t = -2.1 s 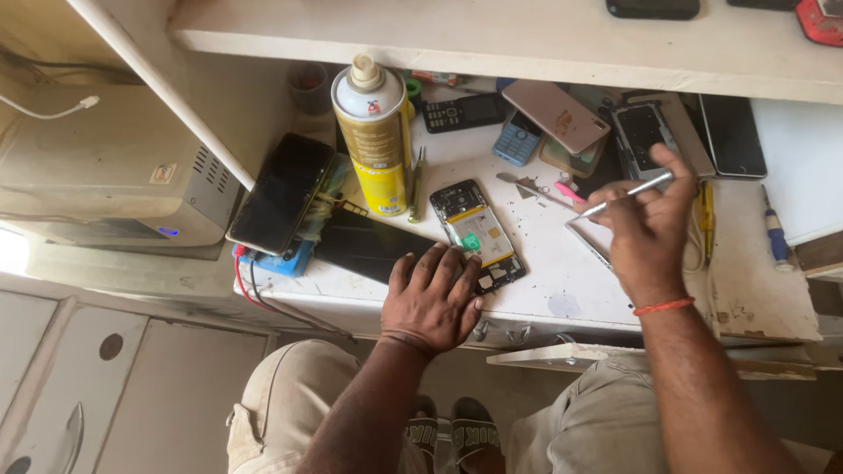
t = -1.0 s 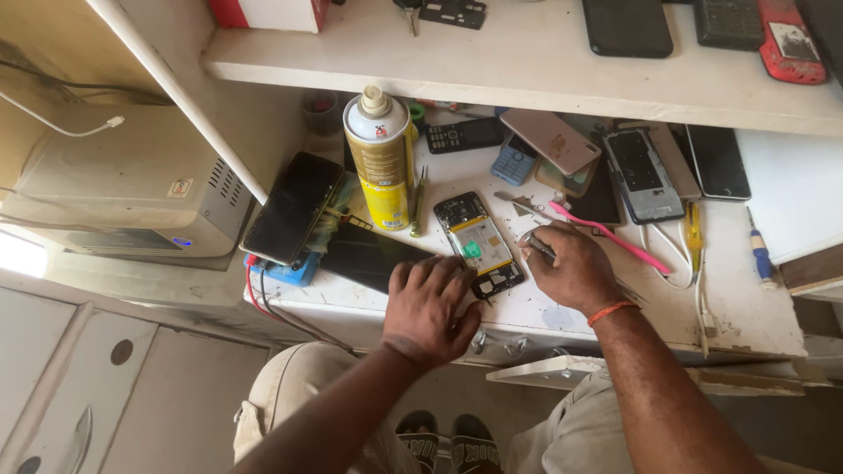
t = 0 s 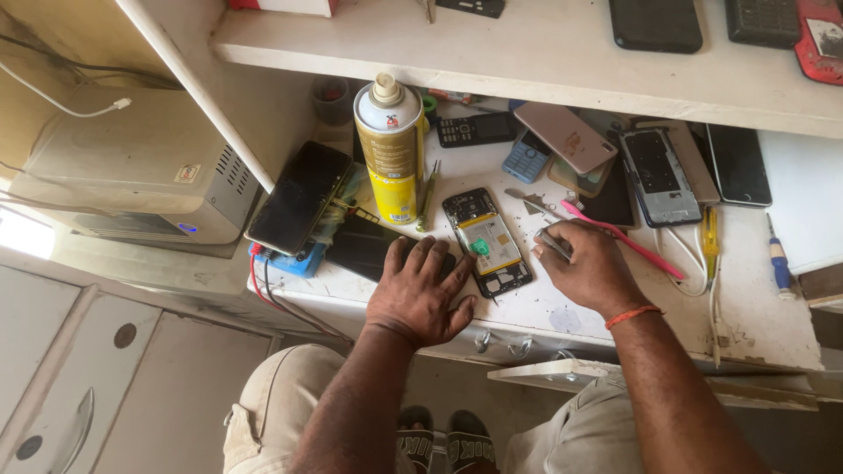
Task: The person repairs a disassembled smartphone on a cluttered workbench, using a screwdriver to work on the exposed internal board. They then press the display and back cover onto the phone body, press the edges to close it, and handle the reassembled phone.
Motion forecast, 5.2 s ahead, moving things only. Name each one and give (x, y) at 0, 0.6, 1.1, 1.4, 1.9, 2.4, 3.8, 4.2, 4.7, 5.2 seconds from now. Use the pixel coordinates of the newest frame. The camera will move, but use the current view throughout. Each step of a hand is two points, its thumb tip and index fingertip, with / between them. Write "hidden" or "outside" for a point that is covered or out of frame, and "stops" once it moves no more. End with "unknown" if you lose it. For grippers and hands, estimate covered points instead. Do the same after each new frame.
silver precision screwdriver: (553, 244) (550, 237) (533, 261) (519, 274) (521, 280) (522, 282) (520, 272) (519, 272) (509, 293) (499, 295)
right hand: (538, 249)/(546, 243) (538, 243)/(550, 245) (518, 267)/(525, 262) (504, 282)/(510, 274) (508, 292)/(514, 280) (509, 292)/(512, 277) (506, 290)/(511, 282) (505, 289)/(508, 283) (496, 302)/(497, 292) (491, 300)/(492, 291)

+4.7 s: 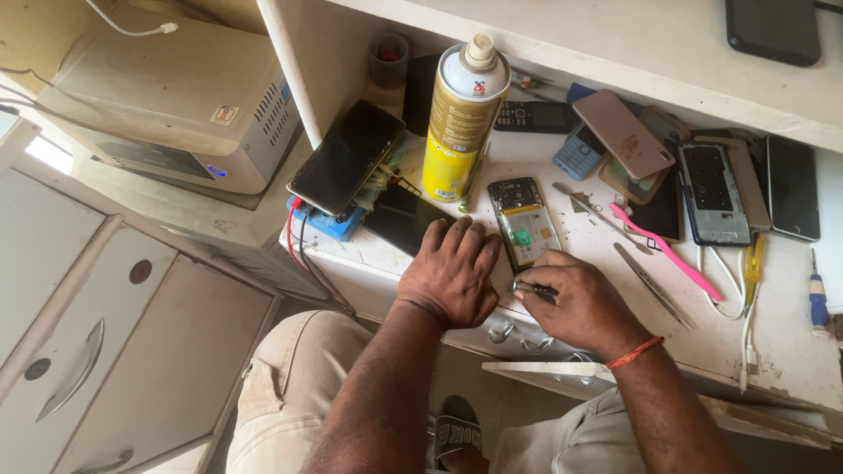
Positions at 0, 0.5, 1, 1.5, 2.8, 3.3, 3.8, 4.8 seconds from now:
silver precision screwdriver: (533, 288) (523, 289) (558, 274) (546, 281) (556, 295) (617, 246) (589, 252) (561, 255)
left hand: (491, 287)/(490, 233) (491, 288)/(491, 233) (489, 287)/(492, 233) (491, 287)/(491, 233) (490, 286)/(490, 234) (501, 308)/(509, 259) (499, 310)/(509, 277) (493, 313)/(517, 279)
right hand: (519, 295)/(521, 285) (515, 293)/(516, 283) (544, 277)/(553, 272) (532, 284)/(540, 274) (547, 300)/(535, 286) (615, 232)/(607, 233) (570, 247)/(621, 205) (541, 260)/(573, 217)

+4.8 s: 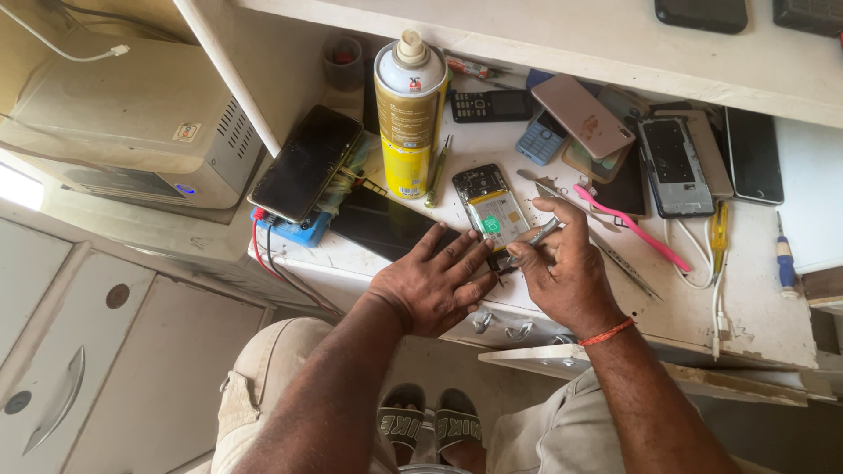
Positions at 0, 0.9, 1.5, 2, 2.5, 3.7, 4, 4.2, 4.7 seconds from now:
right hand: (515, 248)/(541, 202) (517, 246)/(545, 202) (513, 248)/(539, 203) (512, 250)/(537, 204) (510, 250)/(535, 206) (519, 245)/(545, 202) (517, 245)/(544, 201) (512, 250)/(536, 206) (500, 256)/(523, 210)

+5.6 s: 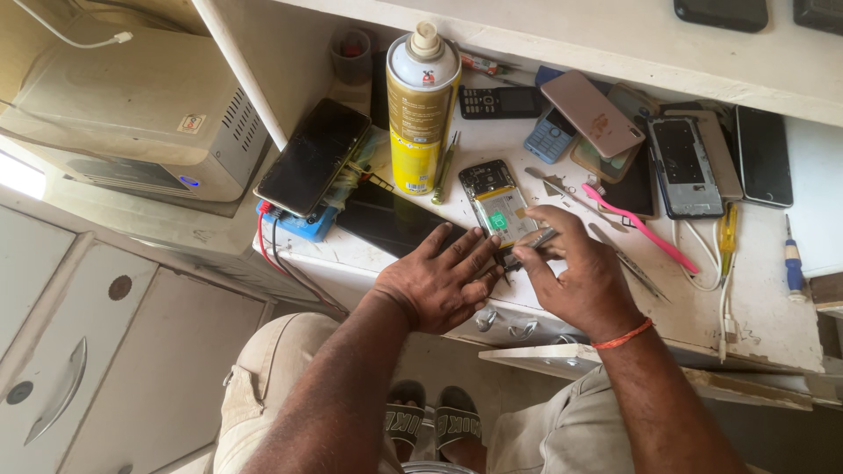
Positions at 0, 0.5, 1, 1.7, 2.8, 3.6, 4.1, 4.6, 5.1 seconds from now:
silver precision screwdriver: (533, 245) (533, 248) (537, 248) (535, 248) (511, 243) (628, 214) (590, 204) (582, 209) (585, 210)
left hand: (481, 298)/(496, 266) (481, 298)/(495, 267) (478, 300)/(495, 268) (478, 300)/(498, 267) (476, 301)/(494, 268) (475, 302)/(487, 246) (471, 302)/(481, 249) (474, 302)/(469, 238) (477, 302)/(467, 243)
right hand: (519, 251)/(534, 209) (507, 254)/(534, 237) (516, 248)/(535, 225) (516, 257)/(530, 225) (500, 253)/(510, 227) (614, 209)/(671, 171) (576, 202)/(622, 162) (569, 208)/(607, 166) (571, 210)/(610, 167)

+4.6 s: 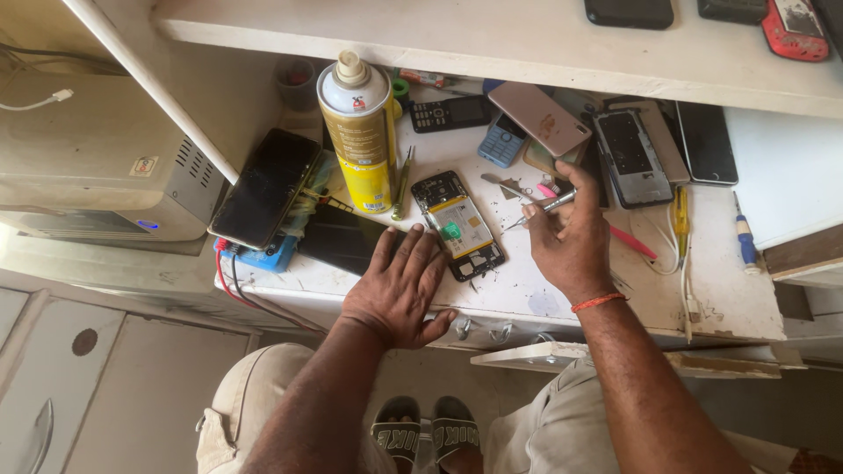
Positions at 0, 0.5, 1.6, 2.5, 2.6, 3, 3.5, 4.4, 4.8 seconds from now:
silver precision screwdriver: (544, 208) (546, 209) (500, 234) stops
right hand: (532, 208)/(561, 164) (534, 210)/(564, 165) (494, 234)/(512, 188) stops

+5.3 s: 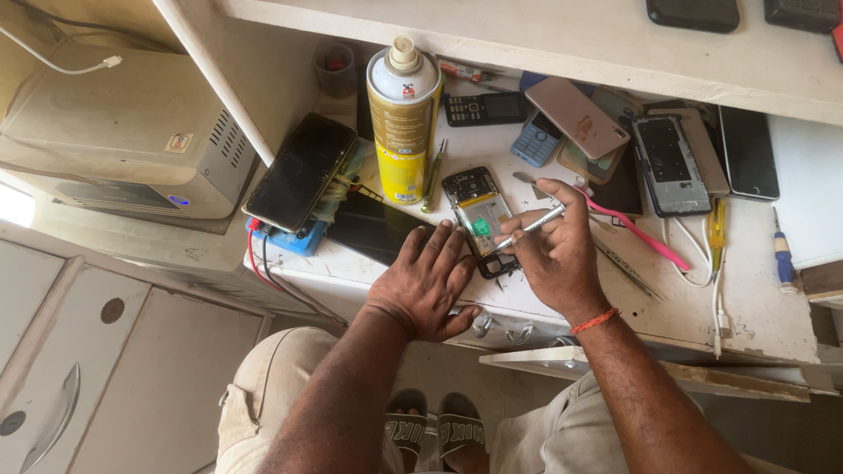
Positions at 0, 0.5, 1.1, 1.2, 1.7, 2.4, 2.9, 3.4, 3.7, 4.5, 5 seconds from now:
silver precision screwdriver: (527, 230) (526, 231) (525, 232) (525, 231) (524, 233) (523, 233) (521, 235) (521, 235) (519, 236) (517, 232) (506, 237)
right hand: (518, 233)/(540, 186) (518, 235)/(538, 187) (518, 237)/(537, 189) (517, 236)/(538, 188) (518, 237)/(537, 188) (513, 237)/(533, 189) (512, 240)/(529, 189) (510, 240)/(526, 190) (508, 241)/(524, 191) (498, 239)/(509, 191) (490, 243)/(503, 209)

